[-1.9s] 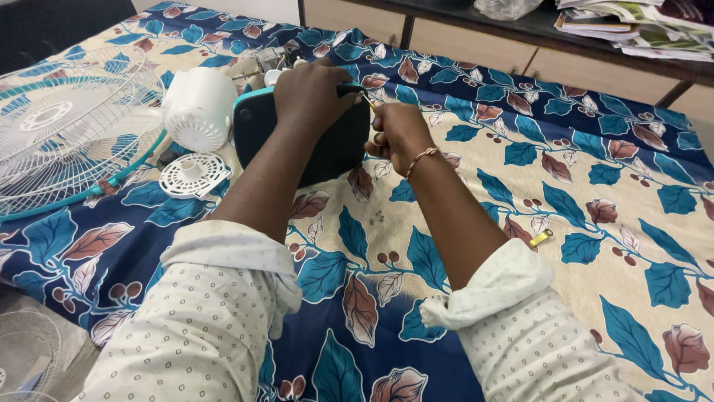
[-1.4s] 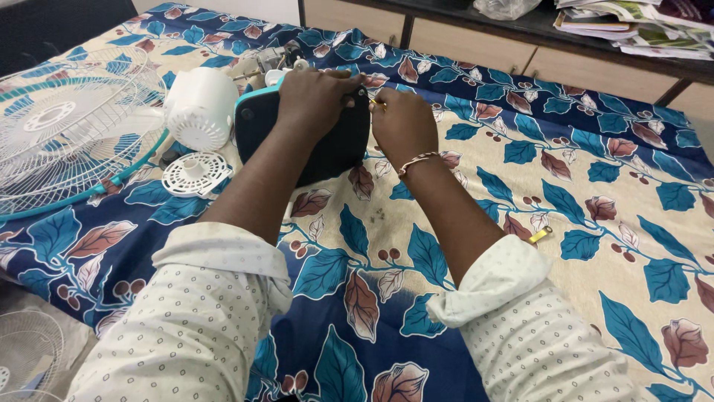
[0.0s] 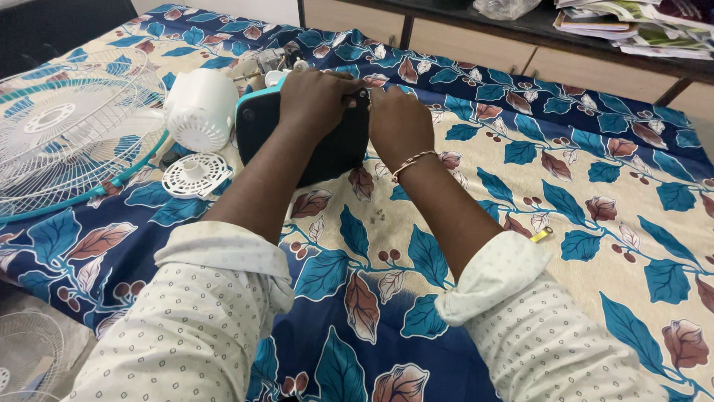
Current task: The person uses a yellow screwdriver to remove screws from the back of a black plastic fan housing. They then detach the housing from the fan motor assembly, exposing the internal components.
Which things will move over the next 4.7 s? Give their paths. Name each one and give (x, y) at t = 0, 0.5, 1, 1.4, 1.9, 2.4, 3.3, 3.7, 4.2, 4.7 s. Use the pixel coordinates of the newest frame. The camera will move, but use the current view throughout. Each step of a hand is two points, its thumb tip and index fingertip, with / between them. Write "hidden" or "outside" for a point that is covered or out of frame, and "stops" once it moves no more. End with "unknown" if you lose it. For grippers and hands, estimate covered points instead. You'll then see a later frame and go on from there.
teal fan stand with black base and motor: (292, 112) (293, 114) (291, 115) (289, 112) (292, 112) (293, 110) (303, 111) (301, 111) (306, 113) (321, 102)
yellow screwdriver: (374, 111) (374, 114) (373, 113) (372, 113) (376, 116) (381, 119) (392, 165) (387, 168) (379, 169) (385, 169)
left hand: (354, 102)/(363, 84) (354, 103)/(363, 85) (352, 104)/(362, 84) (354, 101)/(360, 83) (355, 101)/(363, 84) (356, 100)/(363, 84) (292, 100)/(289, 67) (276, 156)/(232, 117) (280, 159)/(259, 138) (302, 153)/(288, 125)
right hand: (373, 106)/(378, 103) (374, 104)/(371, 115) (376, 111)/(375, 102) (371, 106)/(372, 114) (375, 108)/(380, 110) (378, 104)/(373, 109) (391, 173)/(391, 154) (388, 176)/(386, 160) (380, 175)/(381, 161) (380, 171)/(379, 161)

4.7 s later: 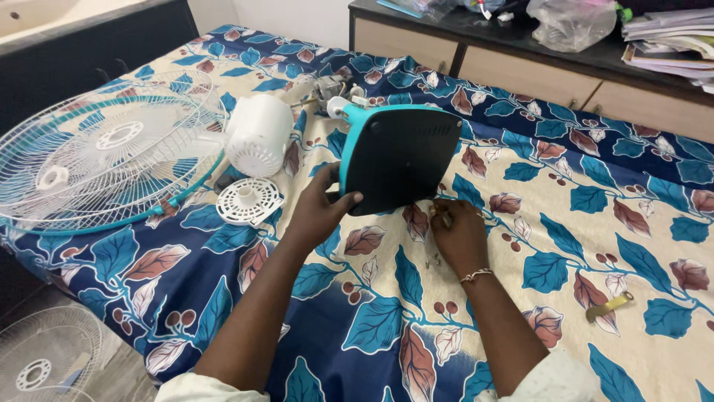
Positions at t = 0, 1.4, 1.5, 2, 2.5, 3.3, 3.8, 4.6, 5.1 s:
teal fan stand with black base and motor: (385, 143) (413, 124) (412, 123) (436, 110) (481, 119) (495, 145) stops
left hand: (361, 194)/(349, 163) (344, 171)/(351, 166) (341, 168)/(347, 163) (341, 167)/(348, 165) (338, 172)/(327, 159) (306, 164)/(310, 156) (343, 161)/(344, 151) (424, 138)/(437, 126) (423, 149)/(439, 131)
right hand: (437, 214)/(436, 202) (353, 107)/(362, 112) (374, 96)/(372, 107) (398, 92)/(403, 101) (445, 101)/(444, 109) (456, 132)/(452, 138) (448, 140)/(446, 142) stops

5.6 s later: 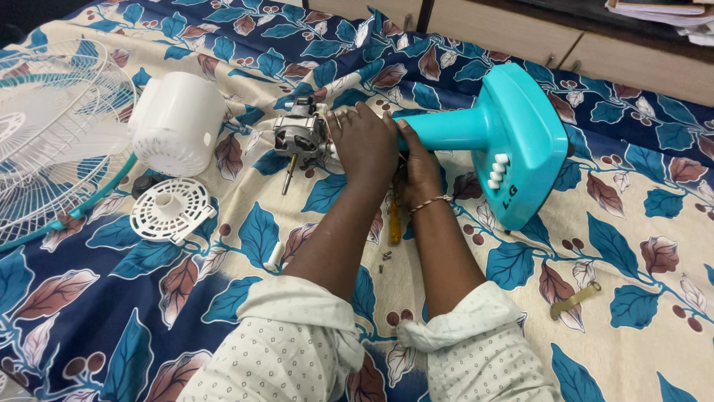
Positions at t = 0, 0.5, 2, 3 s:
teal fan stand with black base and motor: (451, 130) (452, 133) (439, 131) (433, 124)
round white perforated motor cover: (172, 209) (172, 209) (176, 208) (273, 156)
left hand: (388, 110)/(357, 106) (384, 114)/(350, 104) (165, 211)/(152, 201) (270, 157)/(242, 160)
right hand: (402, 123)/(396, 123) (404, 124)/(396, 124) (405, 117)/(388, 135) (387, 116)/(381, 158)

